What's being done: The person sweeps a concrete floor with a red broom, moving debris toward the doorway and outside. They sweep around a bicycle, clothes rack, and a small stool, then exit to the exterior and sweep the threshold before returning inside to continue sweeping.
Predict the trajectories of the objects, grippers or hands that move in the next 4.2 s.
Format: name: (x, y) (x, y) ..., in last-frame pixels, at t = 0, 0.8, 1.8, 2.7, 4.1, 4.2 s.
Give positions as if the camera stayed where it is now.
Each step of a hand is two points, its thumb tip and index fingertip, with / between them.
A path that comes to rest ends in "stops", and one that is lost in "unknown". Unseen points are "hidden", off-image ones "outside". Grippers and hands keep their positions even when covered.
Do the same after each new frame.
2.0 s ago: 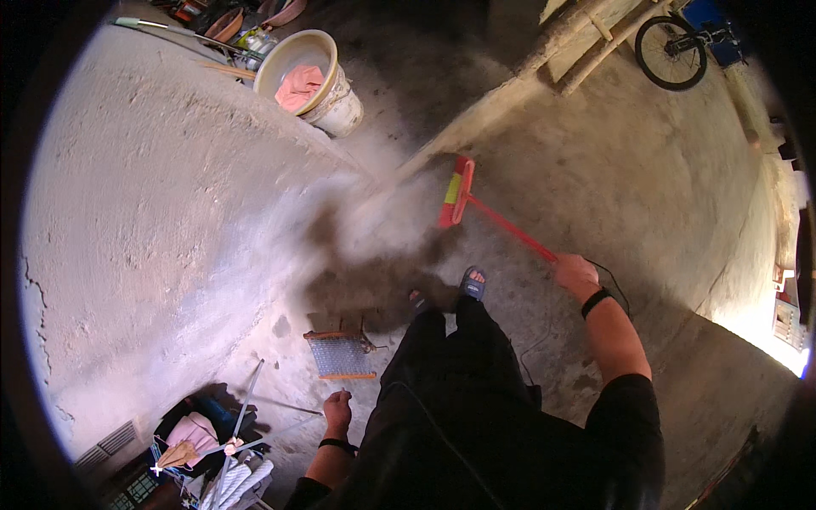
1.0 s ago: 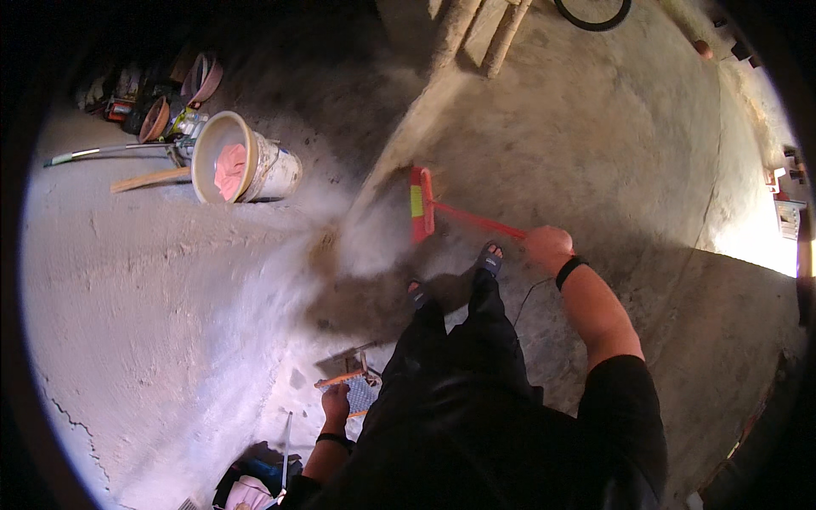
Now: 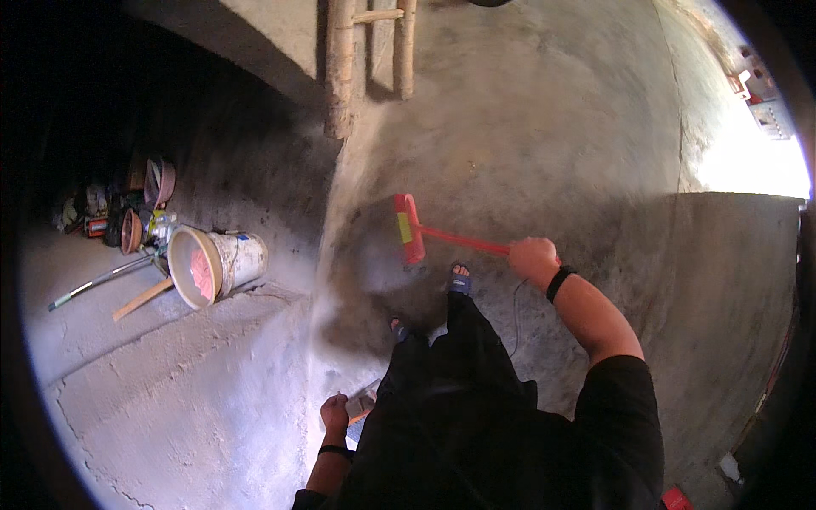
red broom: (437, 235) (541, 151) (512, 241) (550, 210) (497, 105) (503, 105)
cigarette: (339, 394) hidden (348, 139) (363, 130) (364, 169) (367, 172)
left hand: (342, 396)/(346, 398) (330, 307)/(331, 312) (347, 141)/(342, 145) (364, 132)/(358, 136) (371, 169)/(365, 176) (371, 171)/(366, 179)
right hand: (521, 253)/(522, 252) (590, 253)/(595, 260) (482, 249)/(482, 249) (518, 285)/(514, 286) (525, 148)/(524, 150) (535, 149)/(534, 151)

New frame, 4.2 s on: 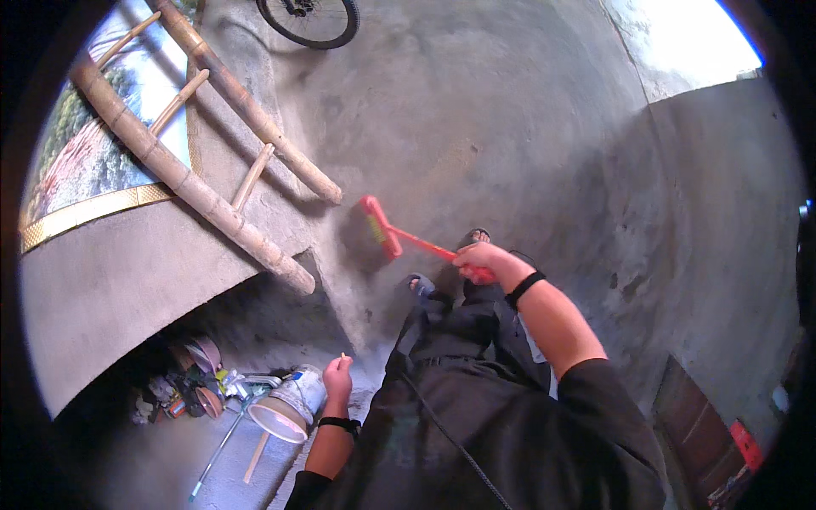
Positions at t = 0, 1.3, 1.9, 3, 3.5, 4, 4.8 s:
red broom: (405, 236) (370, 167) (421, 95) (354, 61) (304, 79) (276, 55) (270, 26)
cigarette: (343, 356) (336, 331) (318, 289) (319, 281) (292, 255) (283, 234) hidden
left hand: (345, 357)/(346, 358) (338, 330)/(340, 336) (319, 290)/(323, 297) (319, 278)/(326, 289) (293, 253)/(298, 264) (283, 233)/(288, 242) (291, 210)/(297, 222)
right hand: (457, 263)/(457, 266) (418, 196)/(413, 197) (479, 127)/(477, 130) (409, 77)/(408, 84) (343, 84)/(343, 90) (321, 48)/(319, 54) (305, 18)/(308, 20)

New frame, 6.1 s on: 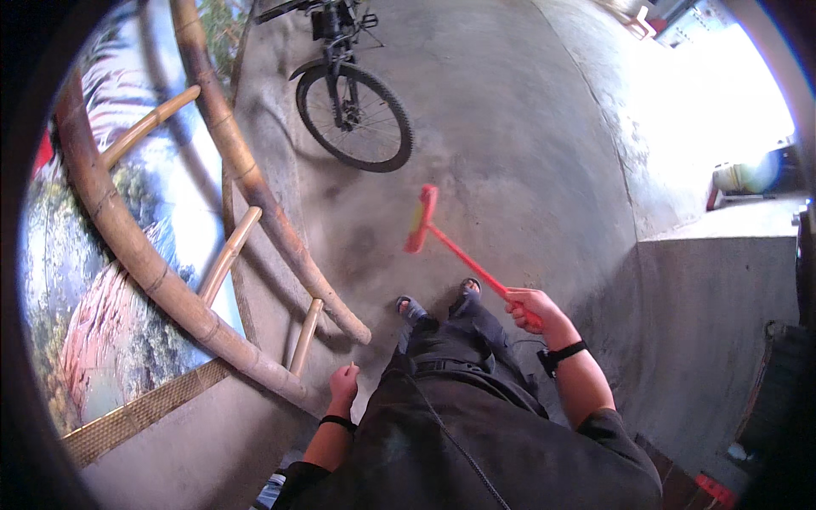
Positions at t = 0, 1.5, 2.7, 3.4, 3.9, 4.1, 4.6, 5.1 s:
red broom: (450, 246) (571, 349) (606, 219) (573, 251) (592, 231) (583, 239) (613, 184) (600, 214)
cigarette: (352, 363) (443, 178) (496, 93) (507, 73) (511, 74) (510, 71) (503, 64) (525, 59)
left hand: (356, 365)/(353, 372) (443, 182)/(436, 186) (495, 93)/(489, 96) (505, 73)/(500, 75) (510, 73)/(505, 76) (510, 71)/(504, 74) (502, 64)/(497, 66) (525, 60)/(520, 62)
right hand: (510, 294)/(502, 291) (542, 374)/(541, 375) (571, 246)/(569, 247) (545, 227)/(543, 229) (550, 221)/(550, 222) (550, 218)/(551, 217) (596, 182)/(596, 182) (574, 203)/(575, 201)

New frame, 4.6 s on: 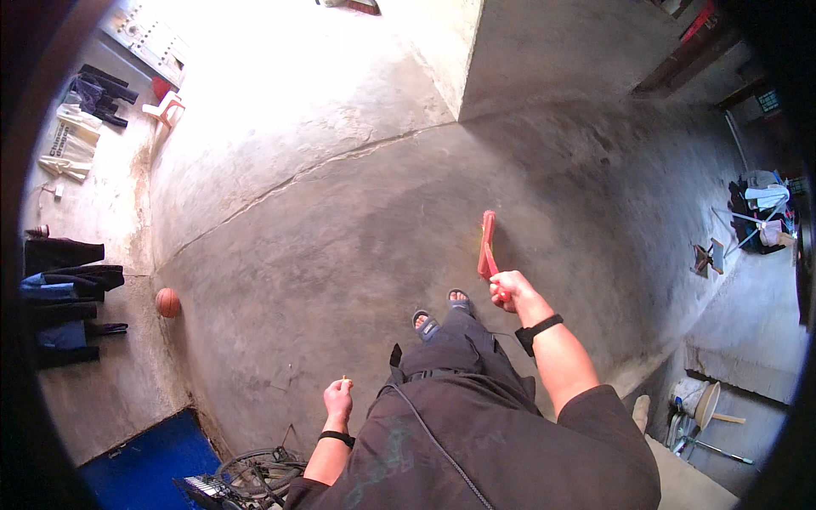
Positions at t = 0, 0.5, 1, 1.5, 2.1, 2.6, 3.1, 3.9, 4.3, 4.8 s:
red broom: (488, 250) (522, 267) (488, 224) (439, 164) (414, 108) (438, 162) (393, 78) (352, 33) (384, 73) (359, 49)
cigarette: (344, 377) (326, 352) (301, 314) (279, 262) (258, 197) (258, 148) (252, 119) (245, 107) (249, 99) (244, 99)
left hand: (348, 381)/(350, 383) (329, 355)/(331, 356) (303, 315)/(305, 320) (280, 264)/(282, 270) (258, 198)/(259, 204) (259, 148)/(259, 155) (252, 120)/(253, 125) (244, 107)/(243, 113) (248, 100)/(248, 105) (243, 98)/(243, 104)
right hand: (492, 278)/(496, 282) (522, 308)/(523, 311) (475, 235)/(478, 240) (445, 173)/(447, 175) (432, 140)/(433, 143) (423, 173)/(424, 175) (374, 88)/(376, 87) (335, 56)/(338, 57) (358, 91)/(359, 92) (336, 66)/(336, 67)

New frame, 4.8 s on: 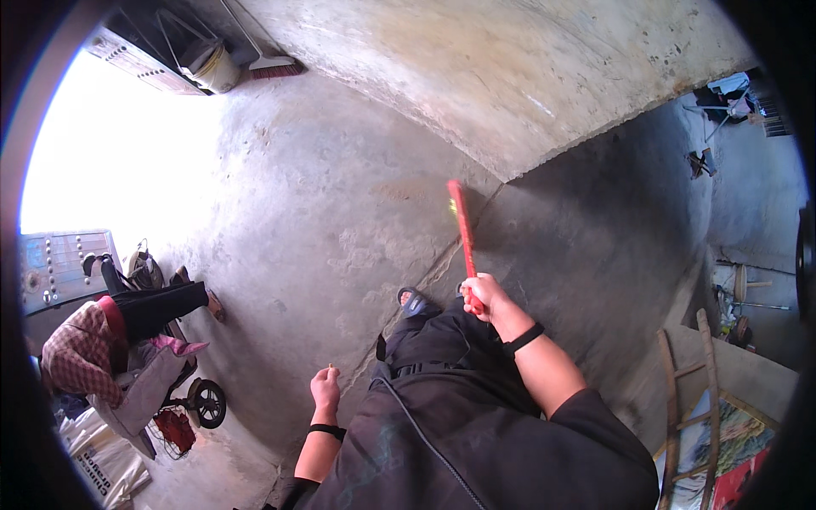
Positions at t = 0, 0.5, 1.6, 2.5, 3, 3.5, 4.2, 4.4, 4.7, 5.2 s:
red broom: (464, 233) (479, 206) (391, 184) (353, 152) (331, 160) (329, 173) (209, 153) (212, 149) (236, 146) (193, 145)
cigarette: (330, 366) (323, 350) (237, 306) (224, 306) (215, 285) (197, 287) (190, 303) (188, 302) (187, 305) (157, 285)
left hand: (334, 369)/(336, 371) (326, 353)/(329, 355) (238, 309)/(242, 312) (225, 309)/(229, 313) (216, 287)/(219, 291) (197, 290)/(201, 293) (190, 304)/(194, 307) (188, 303)/(193, 307) (187, 307)/(192, 310) (157, 285)/(162, 289)
right hand: (462, 283)/(465, 286) (469, 255)/(469, 257) (375, 219)/(378, 221) (351, 197)/(354, 196) (354, 222)/(357, 218) (322, 206)/(322, 206) (228, 167)/(230, 167) (227, 171)/(230, 170) (241, 177)/(242, 178) (196, 173)/(196, 172)

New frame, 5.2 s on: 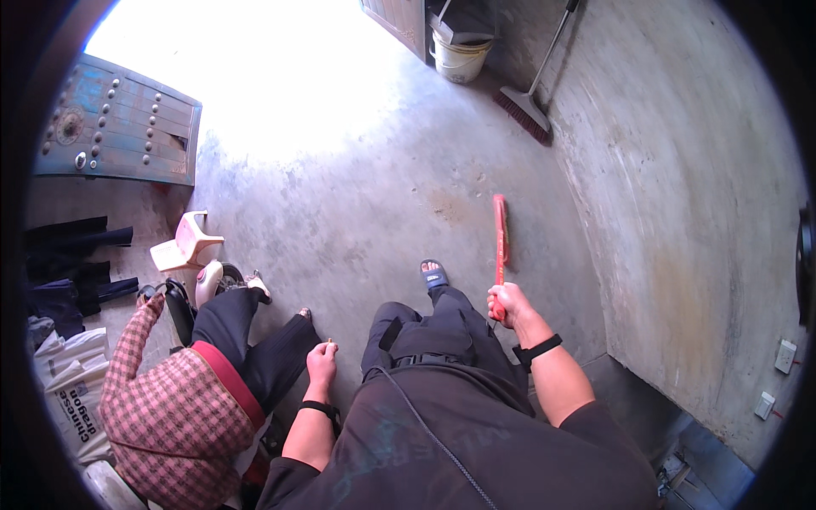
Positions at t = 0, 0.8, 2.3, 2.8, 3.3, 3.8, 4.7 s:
red broom: (500, 244) (430, 198) (316, 100) (290, 51) (366, 110) (323, 92) (259, 53)
cigarette: (329, 340) (282, 267) (238, 234) (210, 191) (195, 158) (195, 147) (177, 151)
left hand: (333, 345)/(335, 348) (282, 270)/(284, 273) (238, 236)/(240, 242) (210, 191)/(213, 197) (194, 160)/(195, 165) (194, 148)/(195, 153) (177, 150)/(179, 155)
right hand: (492, 291)/(495, 293) (424, 240)/(425, 244) (320, 114)/(322, 115) (301, 73)/(303, 73) (342, 146)/(347, 147) (294, 128)/(298, 128) (250, 75)/(252, 74)

